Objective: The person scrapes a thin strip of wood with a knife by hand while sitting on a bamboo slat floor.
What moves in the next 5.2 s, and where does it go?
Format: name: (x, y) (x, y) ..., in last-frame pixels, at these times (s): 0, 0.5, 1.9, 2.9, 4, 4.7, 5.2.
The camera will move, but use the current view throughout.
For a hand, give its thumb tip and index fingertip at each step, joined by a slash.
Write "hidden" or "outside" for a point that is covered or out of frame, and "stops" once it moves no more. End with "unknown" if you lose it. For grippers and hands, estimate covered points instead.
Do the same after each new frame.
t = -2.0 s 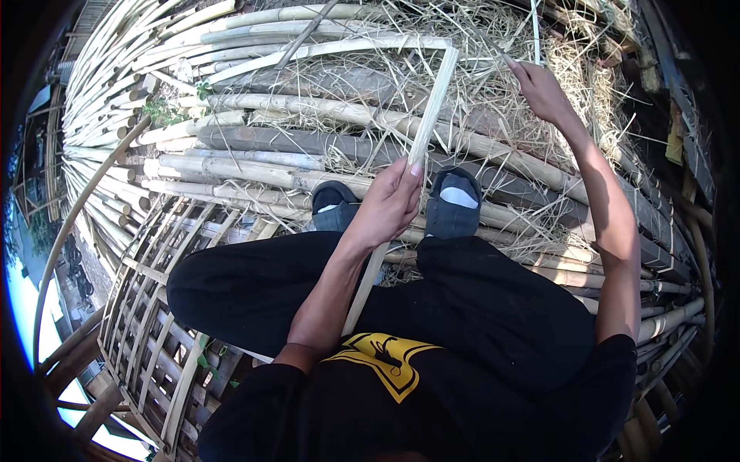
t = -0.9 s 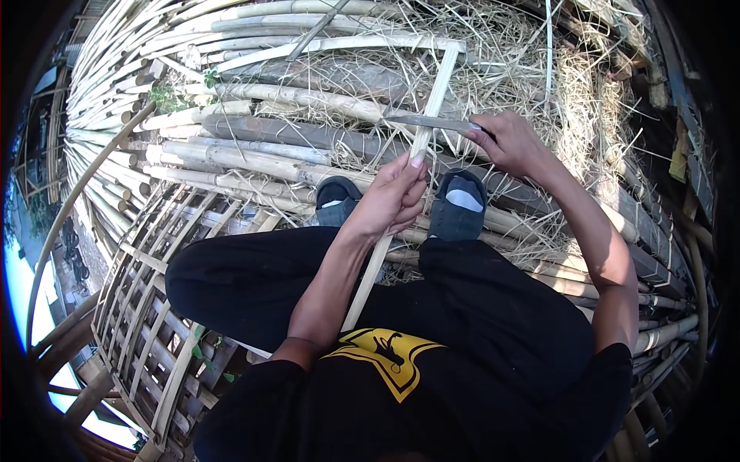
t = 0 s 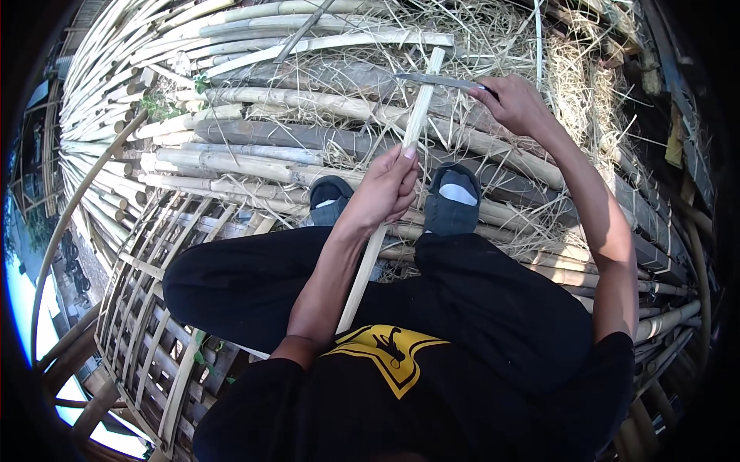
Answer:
thin pale bamboo strip: (407, 150) (404, 146) (408, 156) (414, 165) (407, 156) stops
black-handled knife: (451, 82) (422, 112) (493, 54) (521, 67) (420, 130) (419, 118) (431, 115)
right hand: (479, 76)/(499, 93) (447, 120)/(458, 126) (496, 67)/(513, 91) (514, 72)/(530, 96) (444, 138)/(463, 146) (447, 123)/(469, 134) (461, 114)/(485, 133)

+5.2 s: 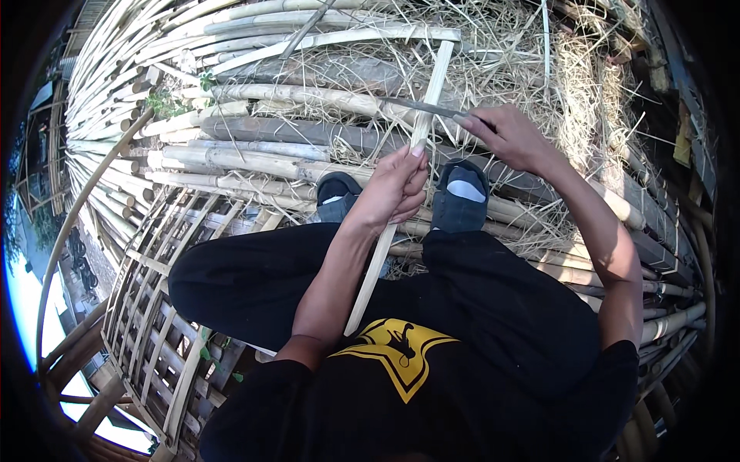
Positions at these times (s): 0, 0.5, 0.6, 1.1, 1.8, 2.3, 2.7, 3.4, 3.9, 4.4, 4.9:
thin pale bamboo strip: (416, 148) (369, 140) (345, 139) (306, 145) (409, 110) (442, 140) (423, 139) (419, 136) (427, 122) (417, 128) (405, 134)
black-handled knife: (439, 111) (508, 84) (487, 90) (460, 111) (527, 52) (525, 36) (452, 102) (457, 86) (425, 130) (460, 71) (563, 18)
left hand: (421, 146)/(426, 168) (366, 116)/(381, 127) (330, 108)/(349, 116) (257, 143)/(275, 130) (382, 123)/(365, 120) (433, 160)/(430, 171) (427, 148)/(430, 155) (423, 155)/(426, 164) (423, 149)/(424, 156) (420, 142)/(420, 151) (409, 151)/(412, 162)
right hand: (470, 110)/(494, 129) (495, 98)/(510, 116) (477, 112)/(491, 130) (452, 139)/(450, 145) (501, 77)/(500, 85) (516, 49)/(521, 67) (465, 115)/(483, 123) (474, 100)/(490, 111) (448, 135)/(469, 144) (471, 78)/(496, 90) (566, 28)/(571, 52)

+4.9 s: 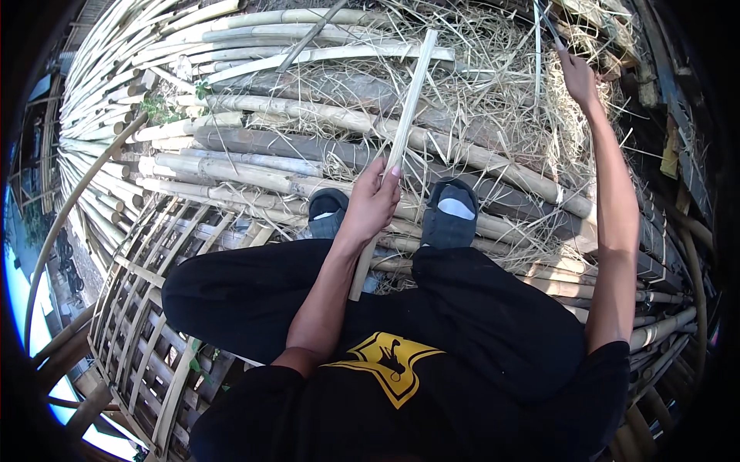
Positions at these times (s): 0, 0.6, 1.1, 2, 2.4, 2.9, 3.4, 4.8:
thin pale bamboo strip: (397, 151) (407, 146) (413, 149) (408, 150) (408, 155) (411, 162) (401, 154) (412, 160)
black-handled knife: (555, 37) (417, 158) (575, 56) (431, 132) (529, 56) (438, 125) (559, 46) (437, 126)
left hand: (401, 168)/(403, 179) (402, 161)/(411, 170) (409, 169)/(421, 175) (411, 169)/(417, 177) (416, 176)/(421, 184) (411, 177)/(408, 182) (404, 177)/(403, 184) (410, 174)/(414, 194)
right hand: (558, 47)/(561, 70) (437, 161)/(451, 158) (569, 62)/(573, 81) (469, 125)/(482, 139) (533, 71)/(538, 96) (455, 130)/(474, 138) (561, 65)/(564, 90) (455, 128)/(474, 135)

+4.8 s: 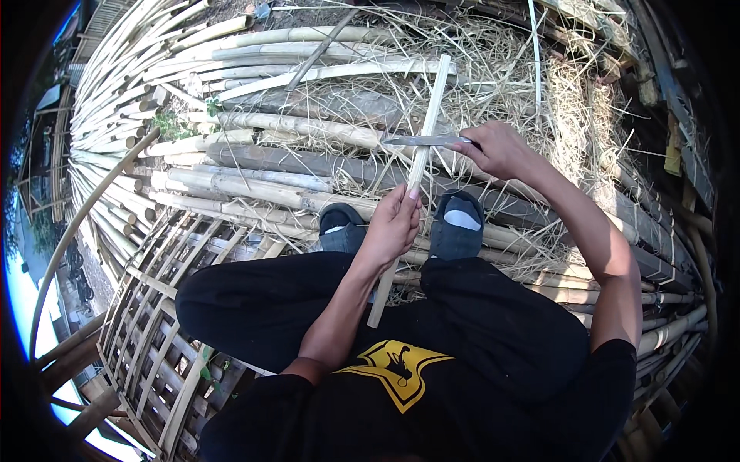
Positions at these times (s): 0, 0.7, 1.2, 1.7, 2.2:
black-handled knife: (439, 140) (441, 134) (514, 64) (425, 144) (449, 132)
right hand: (456, 141)/(476, 147) (463, 135)/(487, 152) (522, 72)/(537, 95) (448, 140)/(474, 153) (471, 138)/(492, 155)

